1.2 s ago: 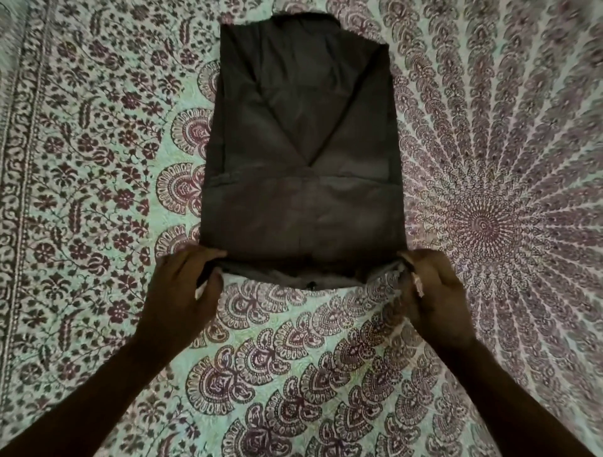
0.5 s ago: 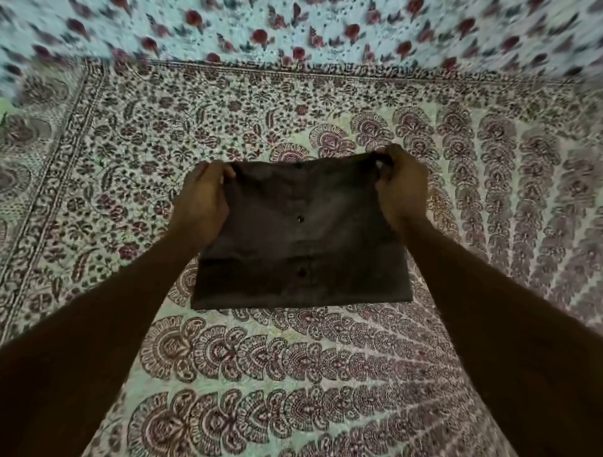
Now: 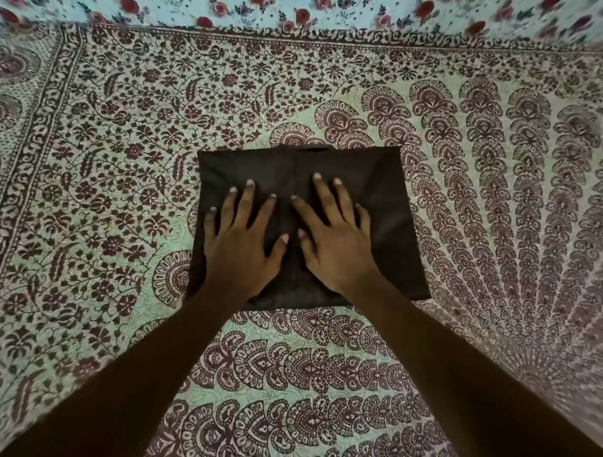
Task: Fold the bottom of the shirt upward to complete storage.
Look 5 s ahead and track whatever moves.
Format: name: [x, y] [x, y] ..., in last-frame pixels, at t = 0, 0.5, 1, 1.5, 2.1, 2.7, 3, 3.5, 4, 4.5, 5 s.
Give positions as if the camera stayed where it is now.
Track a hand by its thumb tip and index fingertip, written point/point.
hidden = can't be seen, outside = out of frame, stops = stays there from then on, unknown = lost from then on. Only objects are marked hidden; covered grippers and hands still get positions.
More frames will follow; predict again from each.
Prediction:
dark brown button-up shirt: [303, 226] [306, 227] [305, 229] [335, 231] [112, 403] outside outside outside outside outside outside
left hand: [283, 237]/[269, 199] [275, 231]/[257, 190] [255, 256]/[209, 219] [277, 284]/[289, 269] [74, 433]/[111, 386] outside outside outside outside outside outside
right hand: [303, 233]/[300, 200] [351, 199]/[385, 168] [319, 236]/[332, 199] [224, 192]/[266, 213] [82, 405]/[65, 350] outside outside outside outside outside outside

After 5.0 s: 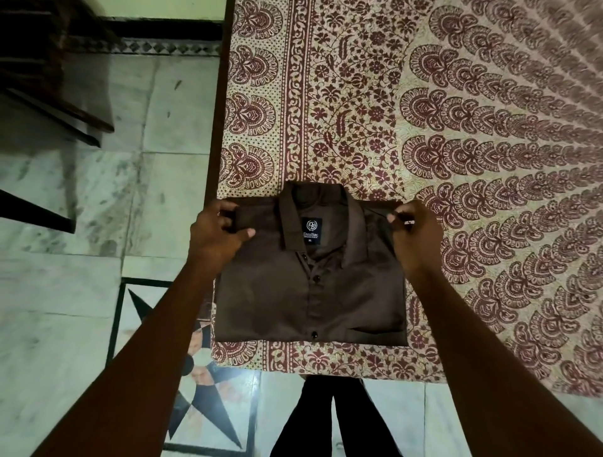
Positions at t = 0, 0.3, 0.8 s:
left hand: [258, 231]/[237, 212] [242, 225]/[225, 206] [289, 285]/[265, 232]
right hand: [393, 218]/[395, 218] [384, 215]/[388, 207] [353, 282]/[380, 244]

